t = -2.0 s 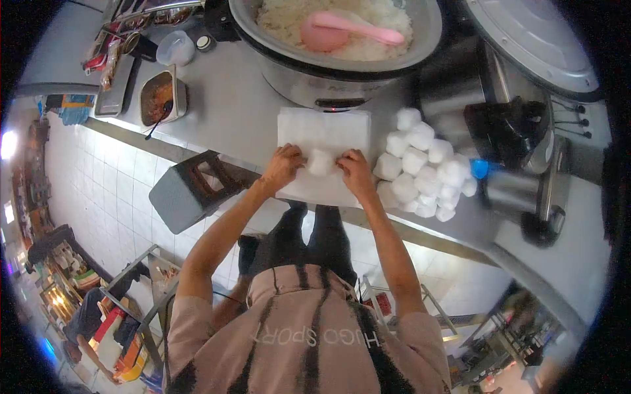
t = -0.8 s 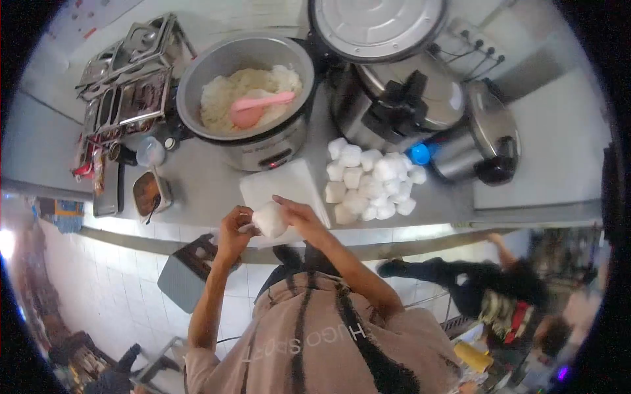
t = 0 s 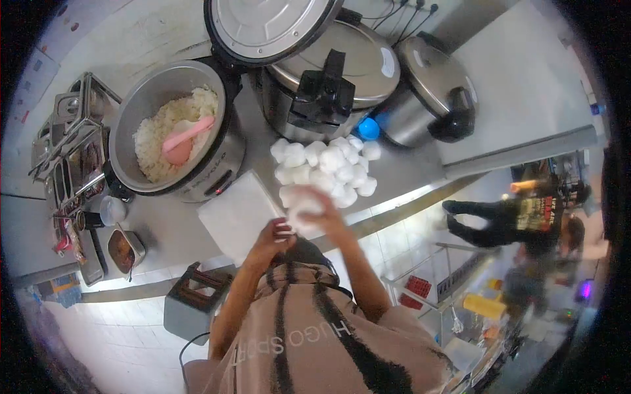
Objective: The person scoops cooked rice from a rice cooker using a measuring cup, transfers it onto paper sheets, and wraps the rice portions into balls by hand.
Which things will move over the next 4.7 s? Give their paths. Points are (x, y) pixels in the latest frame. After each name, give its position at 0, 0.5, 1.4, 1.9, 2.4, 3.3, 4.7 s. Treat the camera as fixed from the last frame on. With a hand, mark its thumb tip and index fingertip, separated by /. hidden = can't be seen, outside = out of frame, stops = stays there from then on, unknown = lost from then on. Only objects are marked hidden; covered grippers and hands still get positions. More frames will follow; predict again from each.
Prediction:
pink measuring scoop: (180, 145) (180, 145) (180, 145) (180, 145) (180, 145) (129, 209) (145, 188)
paper-wrapped rice ball: (305, 213) (376, 170) hidden hidden hidden hidden hidden
left hand: (293, 239)/(289, 222) outside/(155, 384) (201, 294)/(205, 294) (178, 296)/(180, 294) (177, 265)/(177, 263) (122, 224)/(127, 214) (141, 195)/(132, 195)
right hand: (299, 219)/(294, 193) (373, 166)/(382, 160) (335, 281)/(330, 278) (294, 289)/(293, 284) (187, 197)/(202, 197) (177, 132)/(183, 121) (180, 120)/(174, 118)

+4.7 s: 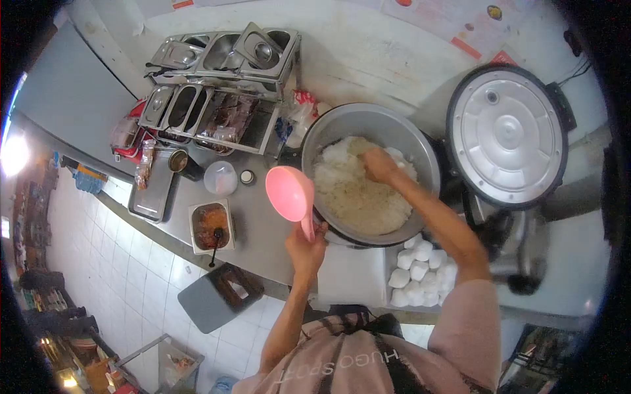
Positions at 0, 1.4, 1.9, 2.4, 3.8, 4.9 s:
pink measuring scoop: (292, 196) (282, 188) (295, 185) (310, 182) (368, 171) (353, 278)
white rice paddle: (361, 158) (364, 203) (341, 200) (385, 160) (410, 174) (381, 228)
left hand: (323, 224)/(310, 215) (322, 220)/(313, 220) (322, 223)/(311, 216) (300, 232)/(305, 234) (367, 217)/(364, 218) (328, 314)/(322, 311)
right hand: (370, 167)/(363, 159) (377, 202)/(374, 193) (348, 202)/(350, 206) (397, 161)/(396, 169) (426, 199)/(414, 177) (356, 284)/(365, 273)

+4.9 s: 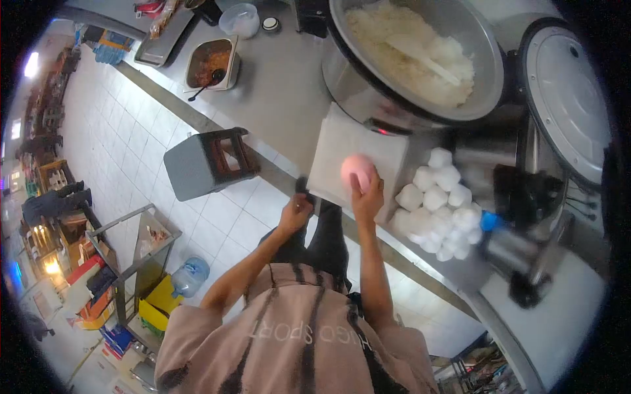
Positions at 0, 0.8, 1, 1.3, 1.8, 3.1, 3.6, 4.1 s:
pink measuring scoop: (357, 172) (357, 168) (357, 168) (373, 163) (405, 33) stops
rice portion in white paper: (353, 167) (353, 167) (353, 167) (353, 167) (353, 167) (347, 179) (349, 178) (350, 173)
left hand: (311, 205)/(307, 199) (320, 184)/(319, 186) (316, 192)/(317, 193) (315, 192)/(315, 193) (316, 196)/(322, 185) (313, 165)/(315, 163) (314, 169)/(315, 158) (333, 215)/(347, 193)
right hand: (359, 175)/(374, 168) (352, 173)/(374, 165) (353, 172)/(374, 164) (369, 177)/(395, 169) (430, 125)/(441, 122) (357, 205)/(361, 201) (370, 190)/(373, 192) (378, 151)/(387, 142)

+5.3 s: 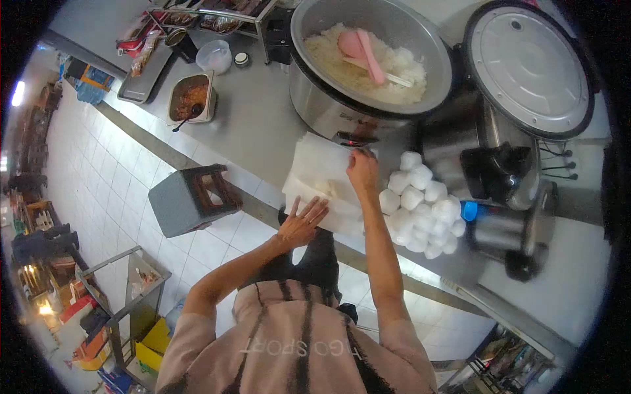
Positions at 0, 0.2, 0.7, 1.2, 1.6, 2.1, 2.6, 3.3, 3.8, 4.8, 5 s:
rice portion in white paper: (325, 188) (325, 188) (325, 187) (321, 195) (325, 199) (327, 205) (328, 193) (329, 190) (331, 187) (321, 235) (314, 225)
left hand: (314, 231)/(326, 208) (314, 230)/(327, 208) (314, 232)/(327, 208) (314, 231)/(326, 208) (307, 227)/(314, 214) (325, 211)/(329, 199) (308, 183)/(317, 174) (315, 196)/(317, 180) (309, 188)/(318, 180) (309, 231)/(317, 220) (300, 230)/(304, 218)
right hand: (348, 163)/(350, 153) (343, 161)/(347, 149) (338, 160)/(344, 153) (330, 193)/(329, 190) (325, 217)/(321, 211) (334, 209)/(337, 205) (348, 201)/(348, 193) (345, 209)/(345, 196) (353, 193)/(349, 190) (336, 237)/(335, 220) (331, 227)/(328, 216)

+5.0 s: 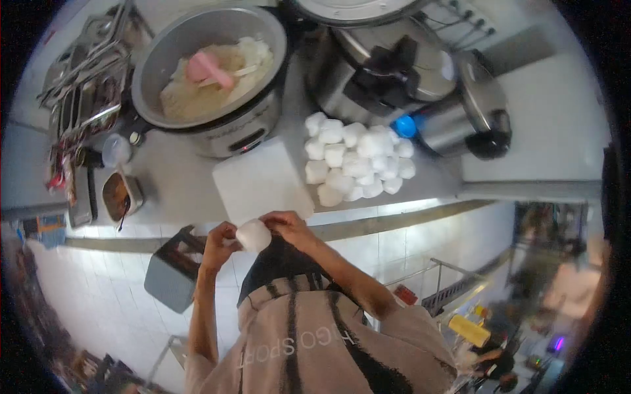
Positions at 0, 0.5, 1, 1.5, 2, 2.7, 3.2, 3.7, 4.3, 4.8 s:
pink measuring scoop: (205, 69) (205, 69) (205, 69) (216, 77) (130, 47) (166, 219) (155, 215) (159, 213) (159, 224) (162, 214)
white rice paddle: (236, 74) (236, 74) (236, 74) (236, 74) (214, 78) (240, 56) (268, 61) (253, 88) (238, 86) (202, 113)
rice portion in white paper: (253, 235) (296, 229) (396, 172) (396, 172) hidden hidden hidden hidden hidden hidden
left hand: (245, 247)/(241, 236) (281, 235)/(281, 222) (323, 211)/(319, 198) (214, 58)/(203, 52) (117, 69)/(115, 57) (156, 228)/(163, 222) (147, 222)/(151, 215) (152, 222)/(158, 215) (155, 229)/(161, 223) (159, 220)/(165, 212)
right hand: (268, 228)/(260, 221) (295, 226)/(290, 218) (382, 180)/(390, 174) (400, 167)/(395, 166) (223, 62)/(221, 57) (229, 53)/(230, 49) (251, 54)/(252, 47) (237, 81)/(241, 77) (232, 79)/(234, 74) (197, 109)/(192, 110)

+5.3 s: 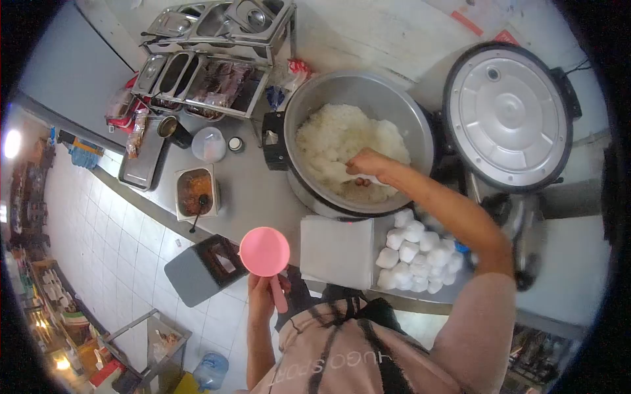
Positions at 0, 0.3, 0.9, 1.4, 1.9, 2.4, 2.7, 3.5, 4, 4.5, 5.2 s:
pink measuring scoop: (265, 254) (285, 236) (353, 142) (363, 140) (367, 148) (338, 224) (308, 189) (361, 160) (371, 259) (333, 260) (342, 171)
white rice paddle: (342, 173) (328, 161) (382, 121) (387, 139) (406, 115) (326, 161) (355, 149) (392, 161) (383, 174) stops
left hand: (267, 268)/(273, 260) (286, 256)/(294, 247) (363, 163)/(365, 164) (377, 163)/(373, 155) (373, 182)/(368, 170) (340, 263)/(335, 239) (316, 233)/(312, 217) (375, 197)/(371, 188) (362, 299)/(359, 290) (308, 280)/(306, 278) (300, 288)/(303, 287)
right hand: (348, 172)/(350, 174) (338, 163)/(340, 164) (402, 135)/(392, 122) (415, 186)/(404, 158) (419, 150)/(412, 137) (334, 165)/(329, 165) (378, 163)/(364, 157) (410, 166)/(405, 151) (383, 260)/(370, 252) (331, 265)/(342, 254) (321, 282)/(324, 276)

